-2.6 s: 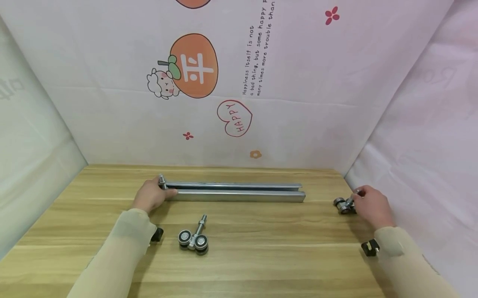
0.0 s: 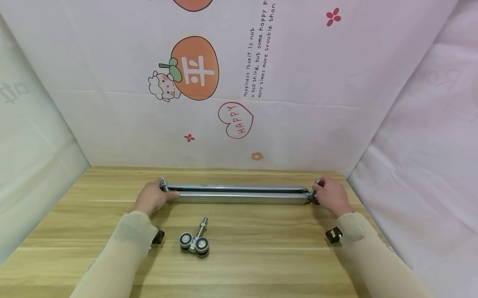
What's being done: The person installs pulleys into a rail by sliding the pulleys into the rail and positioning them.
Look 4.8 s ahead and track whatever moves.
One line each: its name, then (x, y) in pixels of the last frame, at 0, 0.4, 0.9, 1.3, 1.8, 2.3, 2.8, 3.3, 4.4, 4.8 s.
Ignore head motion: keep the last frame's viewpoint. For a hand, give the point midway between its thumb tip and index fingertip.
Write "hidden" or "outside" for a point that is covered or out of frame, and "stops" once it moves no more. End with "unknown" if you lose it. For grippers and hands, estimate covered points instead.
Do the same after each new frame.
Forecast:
metal four-wheel pulley with bolt: (312, 194) (313, 194) (312, 194) (302, 190) (299, 189) (278, 188) (256, 188) (245, 187) (235, 187) (235, 187)
right hand: (320, 185) (320, 185) (318, 185) (309, 185) (305, 185) (283, 185) (261, 185) (249, 184) (239, 184) (241, 174)

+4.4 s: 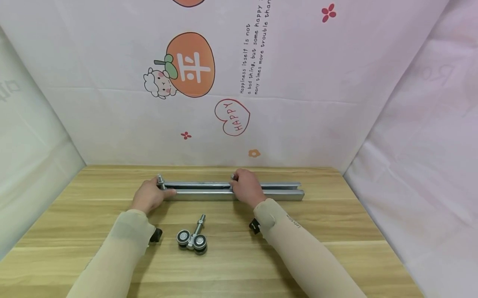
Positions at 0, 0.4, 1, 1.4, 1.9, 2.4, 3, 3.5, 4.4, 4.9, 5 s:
metal four-wheel pulley with bolt: (193, 238) (193, 238) (193, 238) (193, 238) (193, 238) (192, 240) (200, 236) (207, 229) (207, 229) (223, 226) (228, 224)
right hand: (236, 181) (238, 171) (216, 199) (211, 207) (203, 216) (202, 218) (207, 210) (208, 206) (212, 219) (229, 214) (233, 213)

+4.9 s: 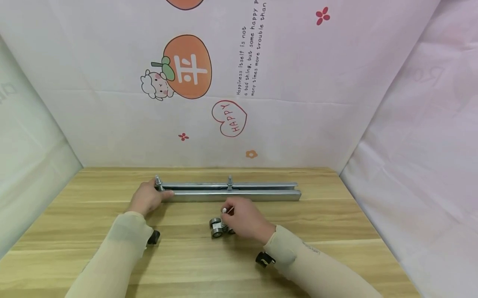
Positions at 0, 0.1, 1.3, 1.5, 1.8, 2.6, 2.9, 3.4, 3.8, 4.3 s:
metal four-wheel pulley with bolt: (221, 226) (226, 224) (284, 210) (294, 207) (305, 205) (333, 196) (335, 195) (326, 195) (311, 195) (309, 193)
right hand: (226, 214) (231, 213) (291, 200) (302, 197) (313, 194) (343, 186) (345, 184) (335, 182) (320, 182) (317, 181)

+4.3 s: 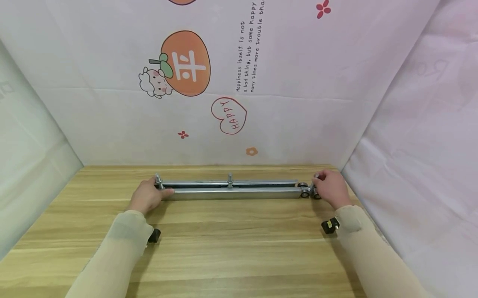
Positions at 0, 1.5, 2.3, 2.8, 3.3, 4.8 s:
metal four-wheel pulley with bolt: (310, 190) (309, 190) (301, 188) (294, 186) (290, 185) (288, 185)
right hand: (318, 178) (315, 178) (306, 179) (299, 179) (296, 179) (293, 179)

